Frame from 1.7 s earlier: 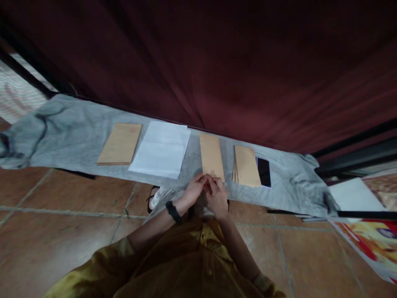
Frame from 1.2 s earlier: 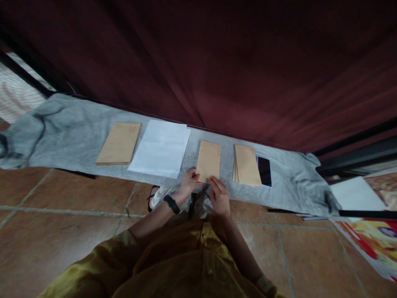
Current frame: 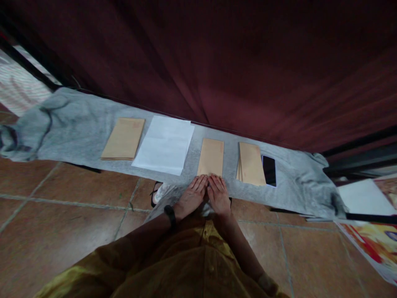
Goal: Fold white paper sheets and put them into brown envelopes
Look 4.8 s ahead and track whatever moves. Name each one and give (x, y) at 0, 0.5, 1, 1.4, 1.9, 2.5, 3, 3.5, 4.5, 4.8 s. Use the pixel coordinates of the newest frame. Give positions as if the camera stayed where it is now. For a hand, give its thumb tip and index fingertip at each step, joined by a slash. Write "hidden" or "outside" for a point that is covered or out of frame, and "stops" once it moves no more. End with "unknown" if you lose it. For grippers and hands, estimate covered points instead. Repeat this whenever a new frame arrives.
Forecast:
left hand: (201, 194)/(209, 181) (201, 193)/(208, 181) (197, 194)/(206, 181) (200, 194)/(204, 180) (202, 189)/(205, 179) (212, 185)/(210, 170) (201, 181)/(200, 170) (197, 179)/(203, 174) (198, 173)/(197, 168) (207, 179)/(205, 175)
right hand: (209, 189)/(207, 178) (209, 191)/(209, 180) (216, 193)/(216, 181) (216, 191)/(216, 179) (209, 188)/(209, 176) (210, 189)/(210, 178) (215, 190)/(219, 179) (220, 183)/(218, 177) (214, 179)/(215, 178) (215, 182)/(215, 178)

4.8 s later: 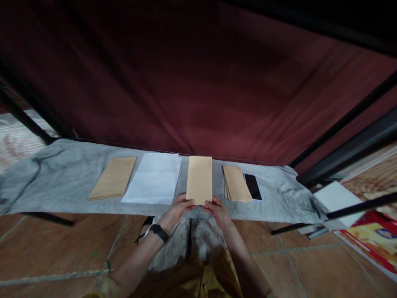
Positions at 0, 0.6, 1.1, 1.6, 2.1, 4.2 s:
brown envelope: (200, 180) (201, 164) (205, 171) (199, 174) (199, 176) (199, 184)
left hand: (197, 201)/(196, 198) (191, 189)/(194, 189) (192, 190)/(187, 187) (195, 199)/(189, 203) (198, 202)/(195, 199) (201, 218)/(203, 205)
right hand: (206, 203)/(205, 200) (204, 199)/(211, 185) (204, 193)/(201, 195) (207, 198)/(208, 200) (207, 200)/(208, 200) unknown

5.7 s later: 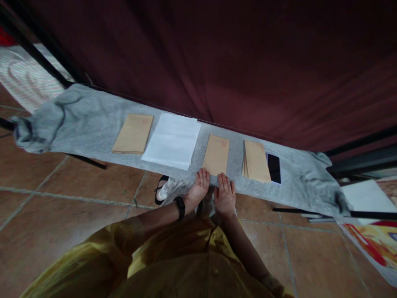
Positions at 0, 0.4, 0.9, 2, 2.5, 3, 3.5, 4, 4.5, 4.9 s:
left hand: (205, 184)/(209, 173) (203, 184)/(208, 173) (206, 183)/(210, 173) (206, 183)/(212, 172) (203, 182)/(212, 172) (203, 182)/(212, 172) (199, 185)/(209, 173) (212, 171)/(209, 167) stops
right hand: (218, 189)/(219, 176) (212, 183)/(214, 172) (214, 185)/(214, 173) (221, 184)/(222, 174) (223, 181)/(223, 174) (224, 173)/(223, 173) stops

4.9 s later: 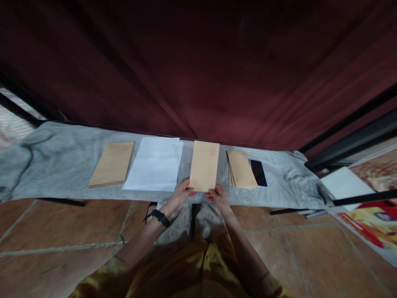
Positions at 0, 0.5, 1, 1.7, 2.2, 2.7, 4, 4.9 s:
brown envelope: (204, 166) (205, 167) (210, 165) (214, 167) (208, 171) stops
left hand: (197, 190)/(196, 184) (197, 190)/(196, 185) (201, 190)/(198, 185) (195, 188)/(200, 177) (199, 200)/(211, 191) (197, 202)/(206, 192) (198, 203)/(206, 192) (199, 204)/(206, 191)
right hand: (208, 189)/(209, 188) (209, 189)/(210, 189) (207, 189)/(210, 187) (215, 190)/(217, 192) (213, 189)/(216, 190) (215, 188)/(217, 190) (215, 204)/(217, 192) (215, 188)/(217, 189)

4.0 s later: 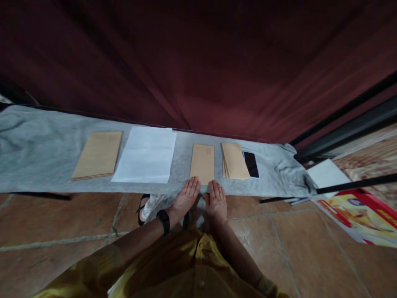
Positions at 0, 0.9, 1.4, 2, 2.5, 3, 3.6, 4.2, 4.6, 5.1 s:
brown envelope: (202, 163) (202, 163) (203, 161) (205, 160) (208, 157) (211, 153) (194, 163) (228, 158) (238, 160) (238, 160)
left hand: (192, 195)/(200, 183) (193, 196)/(200, 183) (193, 195)/(201, 184) (192, 187)/(188, 172) (205, 183)/(201, 183) (201, 172)/(198, 172) (200, 175)/(197, 170) (207, 177)/(203, 176) (206, 181)/(203, 182) (214, 182)/(210, 182)
right hand: (208, 195)/(210, 183) (208, 179)/(211, 181) (207, 182)/(210, 183) (213, 180)/(213, 183) (213, 182)/(214, 183) (217, 181)/(213, 181) (218, 184)/(219, 178) (235, 177)/(237, 183) (243, 174)/(244, 179) (245, 176)/(246, 179)

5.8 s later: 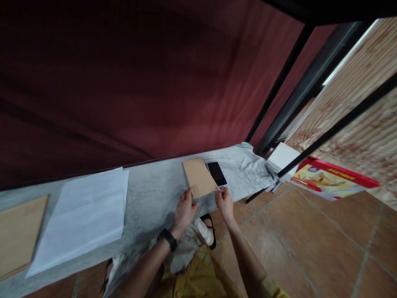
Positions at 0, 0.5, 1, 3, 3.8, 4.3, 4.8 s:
right hand: (218, 191)/(218, 190) (216, 193)/(215, 190) (215, 192)/(213, 189) (216, 195)/(215, 188) (215, 194)/(214, 187) (216, 194)/(215, 187) (215, 201)/(214, 192)

